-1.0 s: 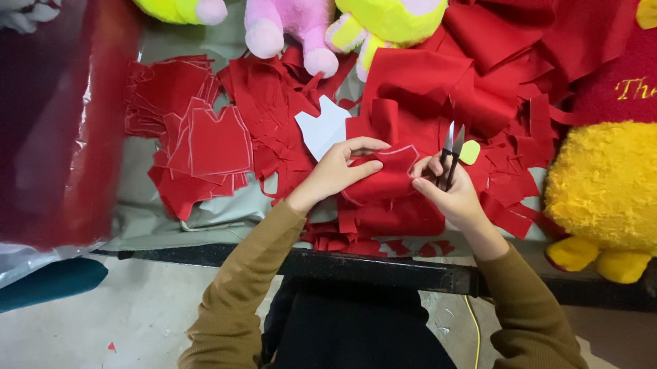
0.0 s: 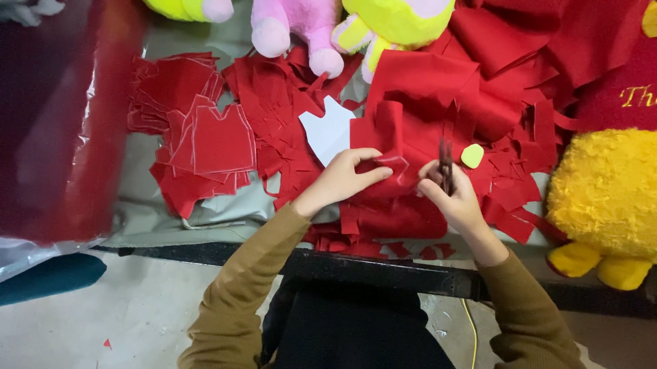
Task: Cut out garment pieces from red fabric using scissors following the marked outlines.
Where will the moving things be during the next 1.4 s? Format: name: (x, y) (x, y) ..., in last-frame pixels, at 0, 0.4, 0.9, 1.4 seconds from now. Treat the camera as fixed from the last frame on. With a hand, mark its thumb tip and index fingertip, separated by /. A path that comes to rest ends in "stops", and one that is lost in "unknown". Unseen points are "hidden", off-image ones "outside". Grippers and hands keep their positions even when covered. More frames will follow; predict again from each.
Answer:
red fabric piece with white chalk outline: (386, 178) (377, 195) (394, 145) (371, 137)
black thread snips: (446, 164) (449, 154) (468, 149) (417, 170)
left hand: (390, 170)/(391, 165) (391, 181)/(397, 180) (368, 142)/(394, 147) (386, 151)/(383, 150)
right hand: (420, 181)/(426, 180) (417, 175)/(437, 174) (431, 167)/(449, 168) (419, 173)/(412, 191)

